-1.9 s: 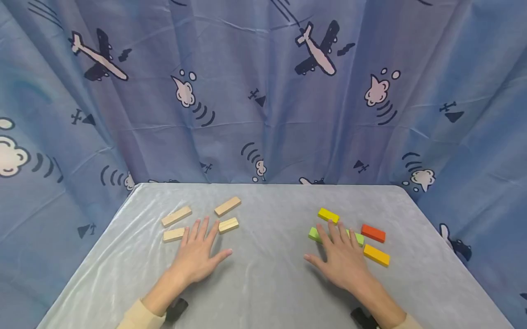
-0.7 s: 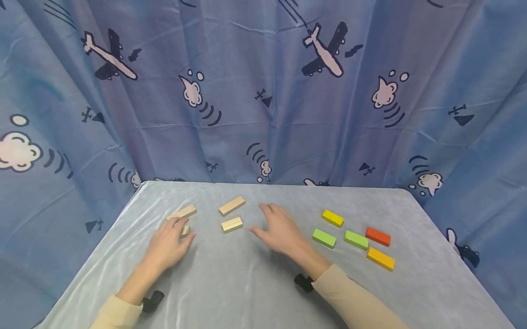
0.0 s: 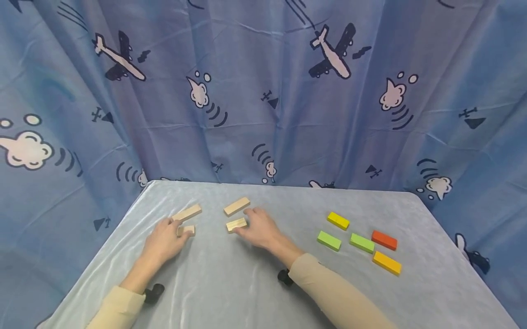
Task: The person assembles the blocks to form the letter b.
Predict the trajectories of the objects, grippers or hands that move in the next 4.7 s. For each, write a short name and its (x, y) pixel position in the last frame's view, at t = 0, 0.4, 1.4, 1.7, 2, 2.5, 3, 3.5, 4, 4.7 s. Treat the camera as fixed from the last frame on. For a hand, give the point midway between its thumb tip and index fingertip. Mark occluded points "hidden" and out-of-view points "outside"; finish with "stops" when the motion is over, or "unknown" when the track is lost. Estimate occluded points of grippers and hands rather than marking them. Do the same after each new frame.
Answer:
plain wooden block: (236, 225) (235, 224) (235, 229) (241, 238) (250, 248) (274, 244) (278, 245) stops
plain wooden block: (185, 231) (186, 230) (189, 230) (189, 230) (190, 230) (190, 230) (192, 231) (206, 232) (230, 236) (258, 251)
left hand: (195, 226) (196, 232) (200, 232) (202, 233) (201, 231) (201, 230) (199, 231) (216, 231) (242, 235) (269, 252)
right hand: (249, 220) (244, 222) (242, 229) (248, 239) (256, 248) (279, 244) (286, 246) stops

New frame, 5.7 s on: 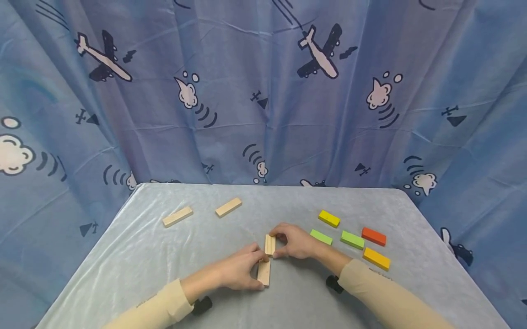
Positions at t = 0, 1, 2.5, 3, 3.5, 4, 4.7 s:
left hand: (276, 274) (268, 273) (260, 254) (253, 220) (242, 200) (239, 204) (242, 206)
right hand: (279, 244) (274, 249) (275, 259) stops

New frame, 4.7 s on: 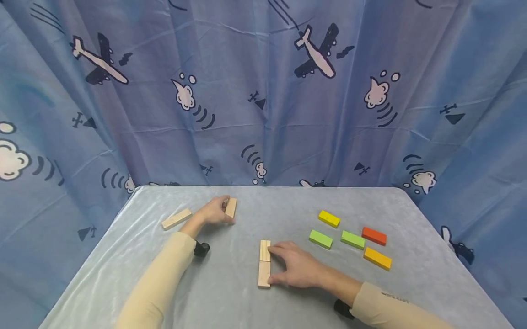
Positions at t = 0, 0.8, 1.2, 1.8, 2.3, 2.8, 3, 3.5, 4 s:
plain wooden block: (231, 207) (233, 206) (235, 208) (246, 212) (253, 216) (262, 222) (263, 223) stops
left hand: (241, 208) (243, 206) (246, 208) (257, 213) (265, 217) (274, 224) stops

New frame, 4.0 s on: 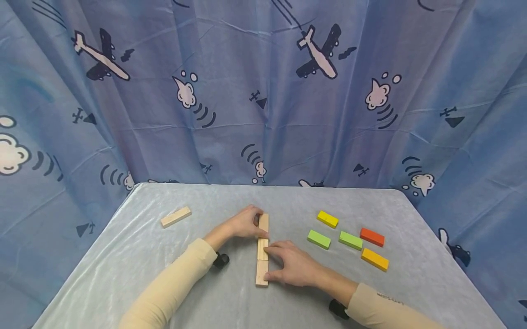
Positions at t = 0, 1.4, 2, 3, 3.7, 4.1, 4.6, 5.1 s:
plain wooden block: (175, 217) (175, 217) hidden (183, 216) (186, 216) (196, 211) (218, 209) (236, 205)
left hand: (275, 223) (233, 207) (203, 203) (194, 217) (198, 216) (207, 211) (229, 208) (247, 206)

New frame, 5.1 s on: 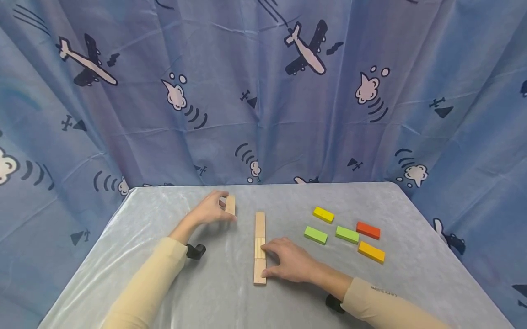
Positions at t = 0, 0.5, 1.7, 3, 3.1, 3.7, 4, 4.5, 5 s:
plain wooden block: (230, 205) (244, 200) (260, 199) stops
left hand: (241, 205) (254, 199) (270, 198) stops

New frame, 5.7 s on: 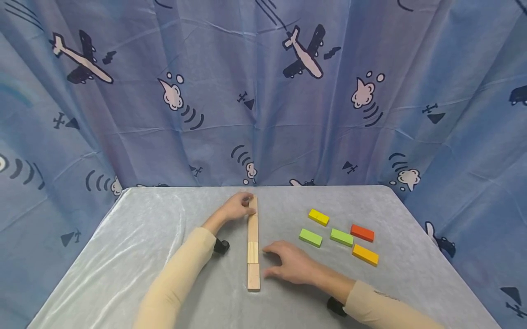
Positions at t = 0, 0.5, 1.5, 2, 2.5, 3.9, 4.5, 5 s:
light green block: (310, 238) (310, 238) (310, 238) (311, 237) (311, 237) (291, 236) (274, 232) (271, 229)
left hand: (263, 203) (259, 210) (261, 230) (263, 247) (266, 258) stops
right hand: (271, 261) (292, 252) (324, 237) (323, 239) (321, 239) (302, 237) (285, 232) (281, 228)

